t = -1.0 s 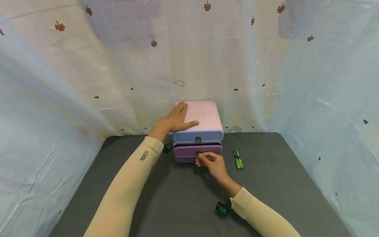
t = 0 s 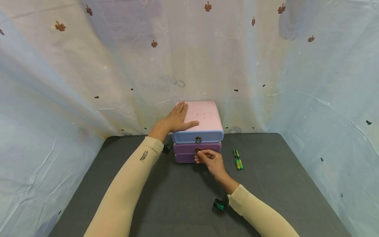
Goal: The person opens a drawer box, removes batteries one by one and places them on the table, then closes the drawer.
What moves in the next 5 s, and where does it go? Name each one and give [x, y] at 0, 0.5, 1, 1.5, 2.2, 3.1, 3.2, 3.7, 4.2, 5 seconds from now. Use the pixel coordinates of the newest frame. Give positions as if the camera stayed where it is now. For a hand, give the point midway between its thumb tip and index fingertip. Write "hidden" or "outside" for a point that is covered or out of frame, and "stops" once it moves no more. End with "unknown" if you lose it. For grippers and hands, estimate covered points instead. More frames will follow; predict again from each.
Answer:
right hand: [195, 153] [195, 152] [195, 152] [195, 153] [198, 158] [198, 163] stops

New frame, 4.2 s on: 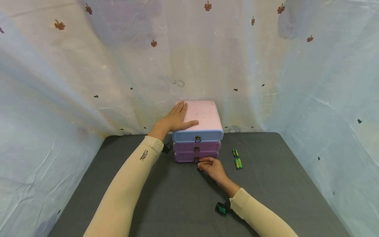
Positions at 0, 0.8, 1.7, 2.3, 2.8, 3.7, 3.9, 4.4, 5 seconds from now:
right hand: [197, 163] [196, 163] [194, 162] [194, 163] [194, 164] [195, 165] [195, 166] [195, 169] [195, 174]

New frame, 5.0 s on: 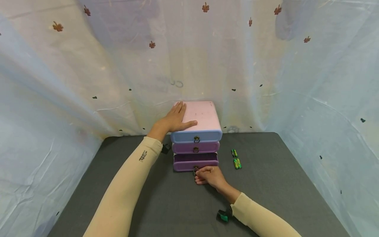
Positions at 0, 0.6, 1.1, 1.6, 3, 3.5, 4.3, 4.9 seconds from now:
purple drawer with ring pull: [195, 163] [196, 166] [195, 167] [196, 169] [195, 173] stops
right hand: [194, 174] [194, 178] [194, 182] [194, 185] [194, 196] [194, 199] [194, 202] [195, 202]

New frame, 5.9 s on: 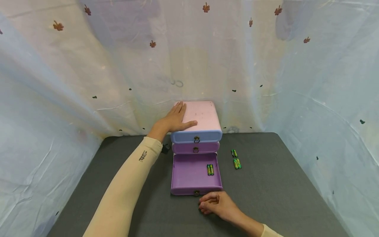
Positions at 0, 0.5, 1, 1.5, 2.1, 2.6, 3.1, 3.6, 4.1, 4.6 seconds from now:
right hand: [198, 204] [198, 200] [205, 183] [212, 172] [210, 169] [208, 170] stops

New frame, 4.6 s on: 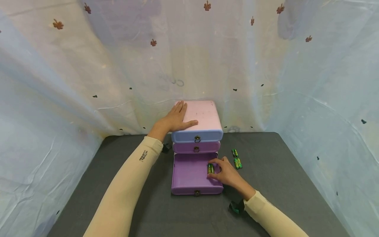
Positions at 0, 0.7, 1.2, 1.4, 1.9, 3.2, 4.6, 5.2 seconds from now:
green and yellow battery: [209, 169] [215, 167] [220, 169] [223, 170] [228, 172] [241, 176] stops
right hand: [206, 171] [212, 168] [217, 170] [219, 171] [225, 174] [238, 178] [240, 179] [240, 176]

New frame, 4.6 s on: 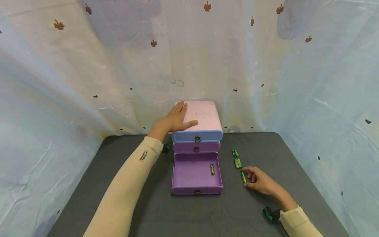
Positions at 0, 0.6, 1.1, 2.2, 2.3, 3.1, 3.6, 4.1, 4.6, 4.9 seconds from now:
right hand: [240, 179] [240, 176] [232, 172] [213, 169] [212, 170] [209, 170] stops

